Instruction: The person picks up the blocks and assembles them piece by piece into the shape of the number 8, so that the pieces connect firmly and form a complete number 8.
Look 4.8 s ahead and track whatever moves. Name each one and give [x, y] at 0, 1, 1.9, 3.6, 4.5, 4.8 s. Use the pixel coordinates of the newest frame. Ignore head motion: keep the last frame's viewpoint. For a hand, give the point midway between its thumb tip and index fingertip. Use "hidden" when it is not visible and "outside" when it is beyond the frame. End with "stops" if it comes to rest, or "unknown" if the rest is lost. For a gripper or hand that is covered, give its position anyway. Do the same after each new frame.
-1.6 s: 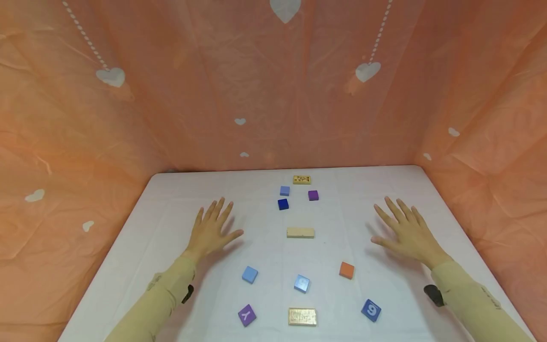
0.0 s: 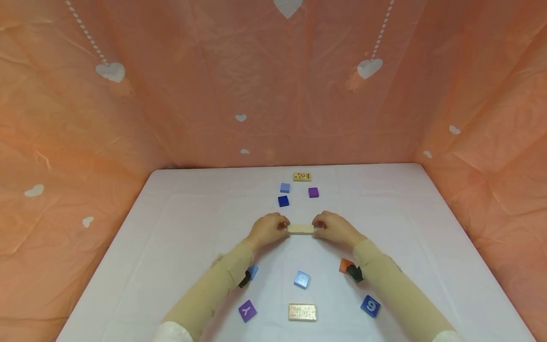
plain purple square tile: [313, 192] [313, 192] [314, 193] [318, 218] stops
right hand: [310, 231] [315, 199] [314, 193] [318, 218] stops

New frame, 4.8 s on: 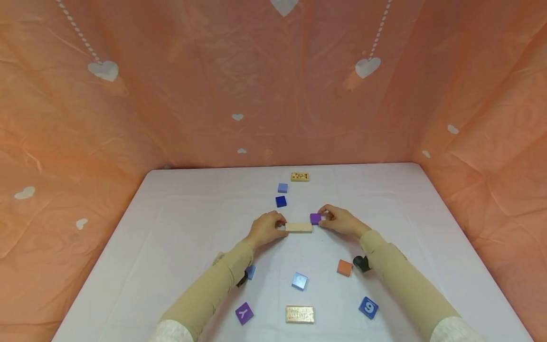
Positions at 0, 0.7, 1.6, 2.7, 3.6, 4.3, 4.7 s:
orange square tile: [344, 268] [344, 268] [344, 268] [343, 267] [332, 252] [320, 239] [318, 237]
right hand: [316, 219] [317, 218] [333, 240] [346, 270] [332, 255] [320, 241] [318, 238]

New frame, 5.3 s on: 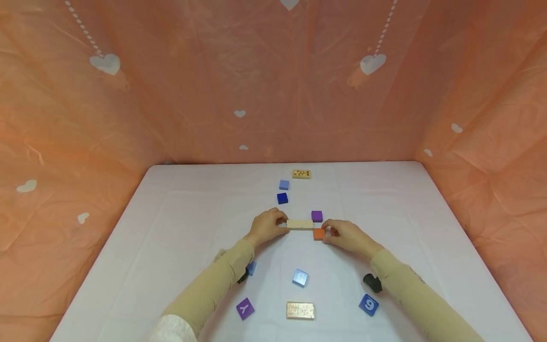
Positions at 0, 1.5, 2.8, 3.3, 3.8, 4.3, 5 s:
plain dark blue square tile: [282, 199] [282, 199] [282, 206] [282, 214] stops
left hand: [285, 226] [273, 200] [275, 206] [274, 214] stops

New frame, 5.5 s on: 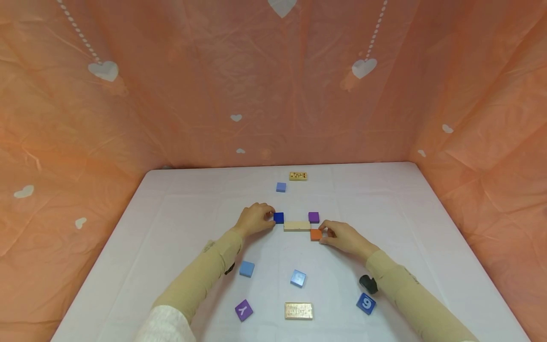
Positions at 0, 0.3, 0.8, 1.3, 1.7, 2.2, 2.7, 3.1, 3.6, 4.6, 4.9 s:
plain light blue square tile: [247, 269] [247, 269] [247, 269] [247, 269] [246, 269] [246, 269] [249, 263] [258, 254] [269, 242] [277, 235] [277, 235]
left hand: [271, 219] [271, 219] [264, 224] [251, 252] [242, 266] [238, 267] [242, 262] [250, 254] [262, 242] [270, 236] [270, 235]

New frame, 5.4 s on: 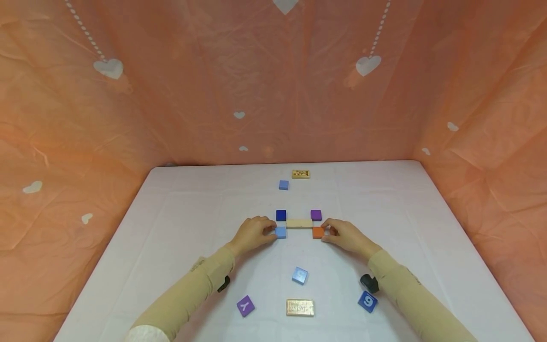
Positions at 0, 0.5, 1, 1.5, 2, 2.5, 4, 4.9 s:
right hand: [317, 235] [318, 235] [318, 235] [318, 235] [321, 233] [323, 223] [369, 297] [358, 293]

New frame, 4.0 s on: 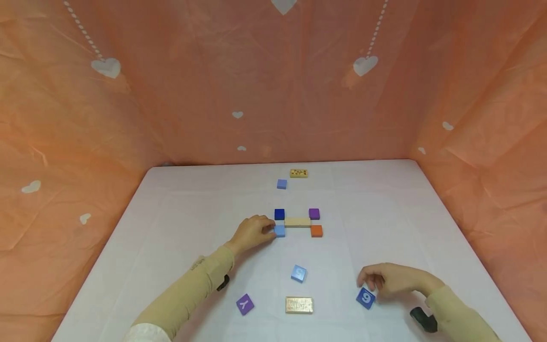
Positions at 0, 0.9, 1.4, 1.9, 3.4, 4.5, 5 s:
blue tile with white letter G: [366, 297] [359, 291] [338, 267] [322, 252] [315, 243] stops
right hand: [367, 294] [356, 290] [337, 268] [322, 254] [314, 248] stops

